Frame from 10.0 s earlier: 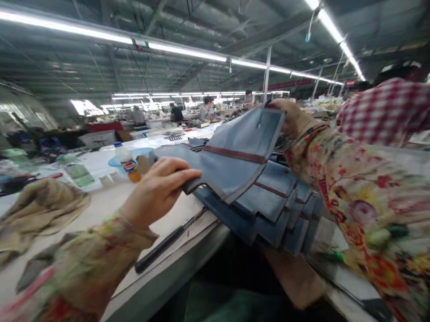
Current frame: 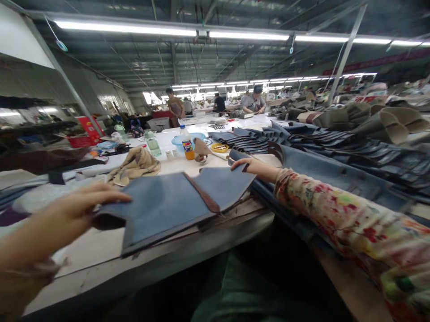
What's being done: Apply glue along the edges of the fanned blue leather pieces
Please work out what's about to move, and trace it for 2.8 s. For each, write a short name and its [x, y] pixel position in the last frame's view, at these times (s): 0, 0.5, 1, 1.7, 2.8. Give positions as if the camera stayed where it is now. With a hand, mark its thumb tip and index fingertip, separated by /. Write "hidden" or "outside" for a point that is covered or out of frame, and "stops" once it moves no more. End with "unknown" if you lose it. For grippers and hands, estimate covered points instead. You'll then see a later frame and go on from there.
blue leather piece with brown strip: [195, 195] [203, 224] [258, 137] [289, 170] [288, 177]
right hand: [240, 175]/[231, 171] [229, 184]/[227, 189] [315, 95]/[302, 91] [327, 154]/[316, 152] [341, 200]/[336, 203]

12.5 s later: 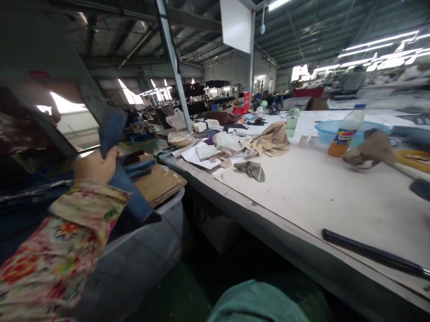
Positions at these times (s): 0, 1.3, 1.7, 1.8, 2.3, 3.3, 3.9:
blue leather piece with brown strip: [121, 170] [335, 171] [325, 234] [330, 236] hidden hidden hidden

